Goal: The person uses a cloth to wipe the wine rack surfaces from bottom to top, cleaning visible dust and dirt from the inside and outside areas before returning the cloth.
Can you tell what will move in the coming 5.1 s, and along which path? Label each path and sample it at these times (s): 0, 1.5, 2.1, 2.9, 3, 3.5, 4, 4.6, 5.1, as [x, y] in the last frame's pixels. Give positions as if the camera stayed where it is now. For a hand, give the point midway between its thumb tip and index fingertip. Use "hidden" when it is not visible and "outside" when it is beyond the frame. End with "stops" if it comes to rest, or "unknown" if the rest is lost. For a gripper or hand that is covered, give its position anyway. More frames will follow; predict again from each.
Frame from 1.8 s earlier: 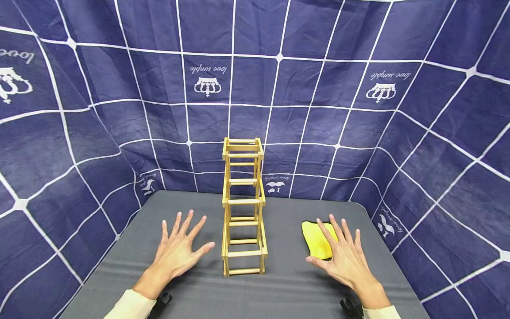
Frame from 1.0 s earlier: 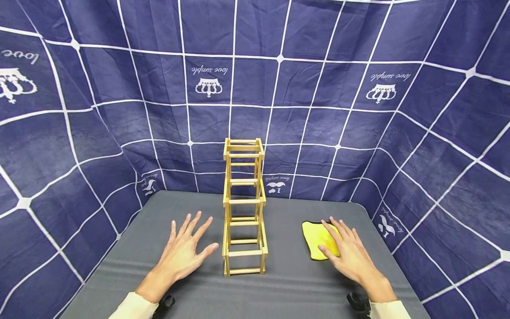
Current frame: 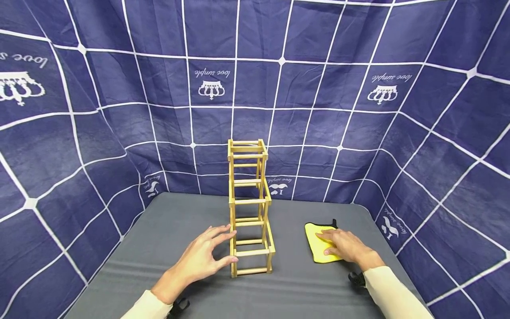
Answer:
yellow cleaning cloth: [323, 242] [296, 236] [263, 267] [250, 278] [252, 275] [250, 275] [262, 272] [302, 250] [277, 265]
right hand: [320, 248] [298, 234] [255, 270] [243, 279] [247, 279] [246, 279] [260, 275] [299, 250] [269, 261]

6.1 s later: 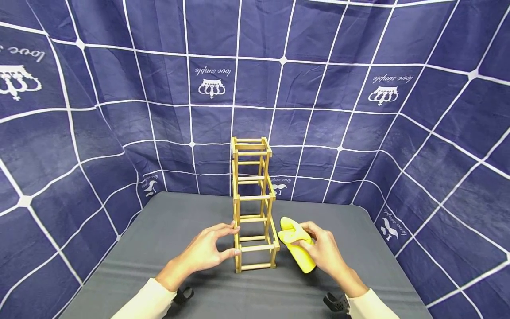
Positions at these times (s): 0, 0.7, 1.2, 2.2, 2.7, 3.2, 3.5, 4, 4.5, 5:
yellow cleaning cloth: [296, 244] [271, 242] [250, 250] [273, 232] [270, 234] [246, 234] [241, 238] [242, 241] [248, 235] [275, 187]
left hand: [237, 244] [231, 219] [235, 201] stops
right hand: [290, 241] [264, 251] [241, 256] [267, 235] [261, 232] [237, 228] [232, 238] [233, 241] [239, 226] [272, 189]

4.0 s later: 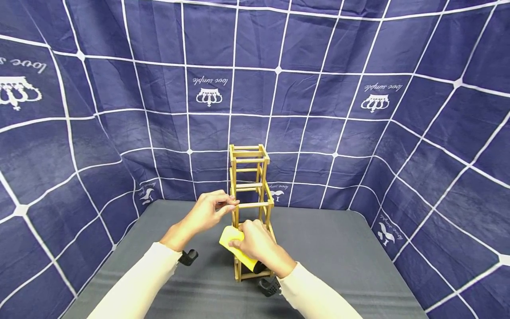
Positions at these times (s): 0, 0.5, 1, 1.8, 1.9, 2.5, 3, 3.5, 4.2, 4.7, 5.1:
yellow cleaning cloth: [239, 246] [245, 240] [272, 192] [261, 204] [262, 202] [269, 199] [274, 212] [273, 213] [241, 202] [236, 201] [236, 203]
left hand: [233, 209] [232, 208] [231, 210] [232, 209] [232, 208] [232, 209] [233, 208] [228, 171] [229, 165] stops
right hand: [230, 247] [237, 231] [269, 194] [251, 209] [257, 207] [266, 190] [267, 203] [270, 207] [231, 206] [220, 199] [225, 207]

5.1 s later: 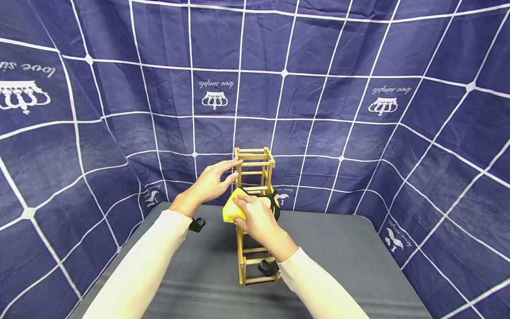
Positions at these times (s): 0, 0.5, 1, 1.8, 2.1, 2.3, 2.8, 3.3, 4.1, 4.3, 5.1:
wooden wine rack: [257, 217] [257, 218] [257, 218] [263, 219] [264, 220] [269, 223] [272, 225] stops
yellow cleaning cloth: [241, 206] [248, 209] [267, 207] [269, 210] [269, 212] [272, 216] [281, 212] [265, 191] [261, 196] [263, 194] [304, 180]
left hand: [235, 169] [235, 170] [238, 170] [241, 232] [252, 262] [255, 275] [259, 280] [265, 284] stops
right hand: [230, 211] [237, 214] [259, 212] [263, 213] [264, 215] [268, 218] [273, 201] [258, 179] [252, 189] [256, 183] [302, 171]

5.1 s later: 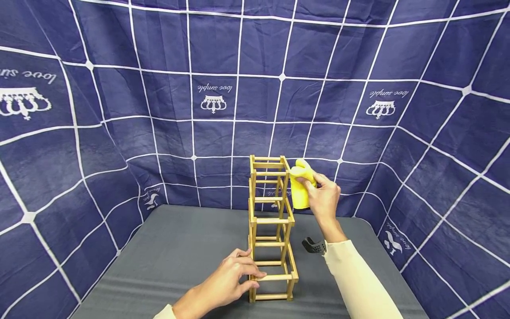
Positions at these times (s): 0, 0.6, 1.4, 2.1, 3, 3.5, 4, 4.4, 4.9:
yellow cleaning cloth: [302, 183] [289, 195] [293, 193] [278, 173] [280, 173] [305, 181] [312, 203] [313, 217] [311, 227]
left hand: [261, 286] [262, 287] [260, 286] [261, 287] [257, 283] [247, 277] [274, 278] [270, 278] [247, 266]
right hand: [300, 174] [282, 188] [290, 185] [274, 174] [278, 175] [305, 175] [314, 197] [313, 211] [313, 221]

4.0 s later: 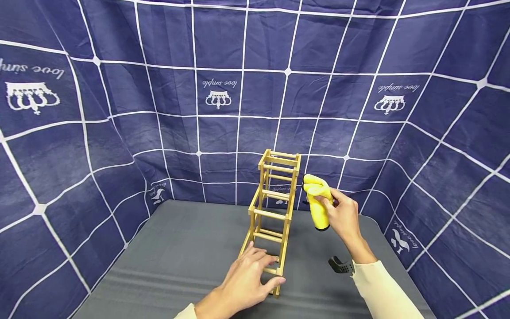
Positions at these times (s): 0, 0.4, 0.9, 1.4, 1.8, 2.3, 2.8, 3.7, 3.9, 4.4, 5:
wooden wine rack: [271, 222] [270, 220] [275, 215] [284, 214] [292, 216] [302, 217] stops
yellow cleaning cloth: [317, 200] [318, 214] [316, 224] [310, 235] [297, 249] [279, 260] [253, 273] [259, 276] [273, 274] [304, 269] [268, 271]
left hand: [277, 274] [274, 274] [251, 262] [243, 253] [244, 249] [246, 246] stops
right hand: [319, 194] [318, 208] [318, 218] [309, 232] [295, 245] [273, 260] [242, 277] [249, 283] [266, 280] [300, 276] [261, 275]

